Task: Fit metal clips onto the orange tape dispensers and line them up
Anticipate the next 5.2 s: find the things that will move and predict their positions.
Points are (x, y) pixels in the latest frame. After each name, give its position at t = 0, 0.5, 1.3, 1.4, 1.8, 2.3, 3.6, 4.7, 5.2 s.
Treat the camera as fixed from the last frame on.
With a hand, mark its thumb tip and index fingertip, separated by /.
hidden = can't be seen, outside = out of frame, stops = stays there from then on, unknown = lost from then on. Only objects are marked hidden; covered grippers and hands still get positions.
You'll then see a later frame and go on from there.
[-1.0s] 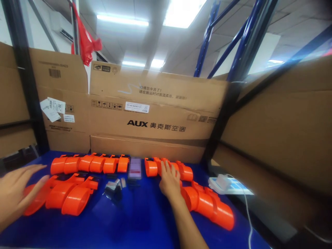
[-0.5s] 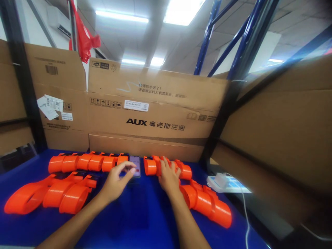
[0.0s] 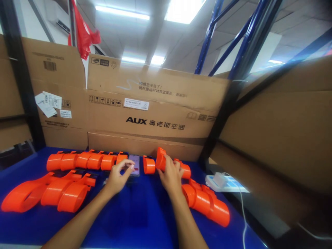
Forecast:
small orange tape dispenser: (161, 160) (138, 166) (117, 166) (118, 166) (122, 171) (121, 172) (128, 181) (129, 185) (130, 187)
silver metal blade: hidden hidden hidden hidden hidden hidden (139, 167) (148, 160) (147, 161)
left hand: (132, 166)/(134, 164) (132, 162)/(137, 158) (115, 152)/(120, 156) (116, 152)/(121, 156) (122, 155)/(127, 163) (120, 156)/(123, 161) (130, 163)/(132, 161) unknown
right hand: (161, 168)/(165, 155) (138, 179)/(141, 161) (127, 187)/(122, 182) (127, 188)/(122, 184) (125, 193)/(120, 187) (127, 190)/(119, 181) (140, 168)/(143, 157) (151, 162)/(151, 159) (151, 162)/(149, 161)

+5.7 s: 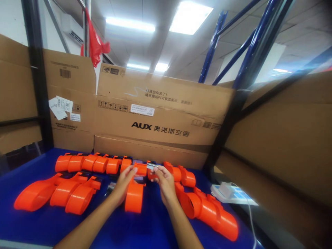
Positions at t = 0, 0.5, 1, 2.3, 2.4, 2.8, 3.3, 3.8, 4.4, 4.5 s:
small orange tape dispenser: (135, 192) (136, 194) (136, 193) (124, 180) (125, 181) (126, 187) (135, 192) (136, 199) stops
silver metal blade: (151, 167) (150, 166) (146, 165) (129, 156) (130, 156) (134, 158) (138, 161) hidden hidden hidden
black metal clip: hidden hidden hidden hidden hidden hidden (150, 168) (143, 170) stops
left hand: (138, 167)/(138, 168) (140, 168)/(141, 167) (138, 167)/(139, 165) (125, 160)/(127, 162) unknown
right hand: (155, 168)/(154, 167) (152, 168)/(151, 166) (153, 169)/(151, 166) (132, 206)/(130, 187) (131, 207)/(129, 188) (131, 205)/(130, 185) (151, 173)/(150, 165) (150, 176)/(147, 166) (148, 176)/(146, 163) (156, 170)/(154, 162)

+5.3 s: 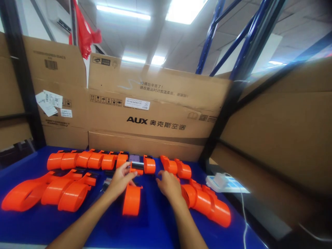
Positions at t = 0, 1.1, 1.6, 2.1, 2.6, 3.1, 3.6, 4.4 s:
small orange tape dispenser: (132, 196) (131, 195) (132, 195) (132, 194) (132, 195) (130, 205) (129, 205) (129, 202)
blue plastic tab: hidden (149, 167) (145, 168) (140, 176) (137, 178) (143, 173) (141, 172) (138, 171)
left hand: (138, 171)/(136, 164) (137, 169)/(135, 162) (137, 169)/(135, 162) (136, 168)/(134, 162) (136, 168)/(134, 162) (141, 173)/(140, 162) (141, 174)/(145, 169) (139, 171)/(140, 166)
right hand: (158, 179)/(159, 176) (149, 168)/(147, 173) (145, 171)/(144, 159) (144, 173)/(144, 160) (144, 175)/(143, 160) (151, 167)/(145, 158) (143, 170)/(145, 167) (143, 168)/(145, 167)

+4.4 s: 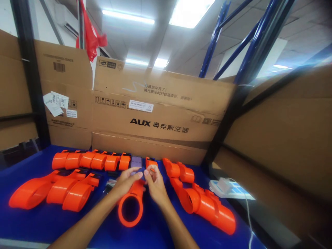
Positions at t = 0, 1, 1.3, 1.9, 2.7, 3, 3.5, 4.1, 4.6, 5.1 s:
small orange tape dispenser: (132, 204) (143, 197) (145, 203) (138, 197) (147, 186) (148, 185) (147, 185) (132, 168) stops
blue plastic tab: (141, 173) (136, 167) (140, 171) (138, 167) (140, 166) (141, 166) (140, 166) (142, 174) stops
left hand: (142, 173)/(143, 168) (136, 167)/(139, 168) (140, 172)/(142, 171) (136, 168)/(139, 165) (135, 167)/(136, 162) (135, 167)/(135, 162) (135, 167)/(135, 162) (133, 169)/(131, 156) stops
right hand: (146, 170)/(147, 169) (155, 173)/(154, 175) (156, 167)/(156, 167) (146, 174)/(143, 162) (151, 173)/(149, 164) (150, 173)/(148, 166) (149, 174)/(147, 166) (142, 183)/(145, 164) stops

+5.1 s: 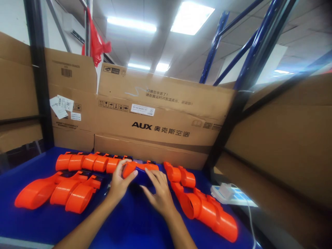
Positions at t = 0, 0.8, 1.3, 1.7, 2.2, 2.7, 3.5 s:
small orange tape dispenser: (133, 171) (140, 192) (150, 168) (169, 167) (164, 171) stops
small orange tape dispenser: (174, 173) (174, 173) (174, 173) (174, 173) (174, 173) (176, 171) (179, 160)
black metal clip: hidden (130, 164) (135, 152) (165, 158) hidden hidden hidden
blue plastic tab: (142, 176) (140, 171) (142, 158) hidden hidden hidden hidden
left hand: (136, 170)/(130, 160) (134, 170)/(133, 167) (130, 164)/(133, 164) (131, 166)/(133, 168) (133, 167)/(134, 170) (133, 168)/(134, 170) (135, 170)/(136, 167)
right hand: (144, 185)/(146, 168) (151, 180)/(144, 176) (153, 178)/(156, 167) (167, 171)/(173, 161) (163, 171)/(168, 164) (174, 174)/(173, 165) (164, 170)/(167, 166)

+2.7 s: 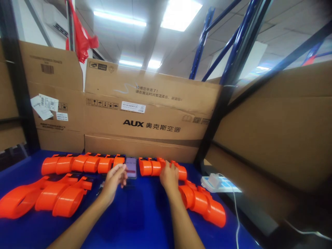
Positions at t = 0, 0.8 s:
small orange tape dispenser: (164, 165) (161, 154)
right hand: (166, 168)/(166, 160) (155, 165)/(159, 161)

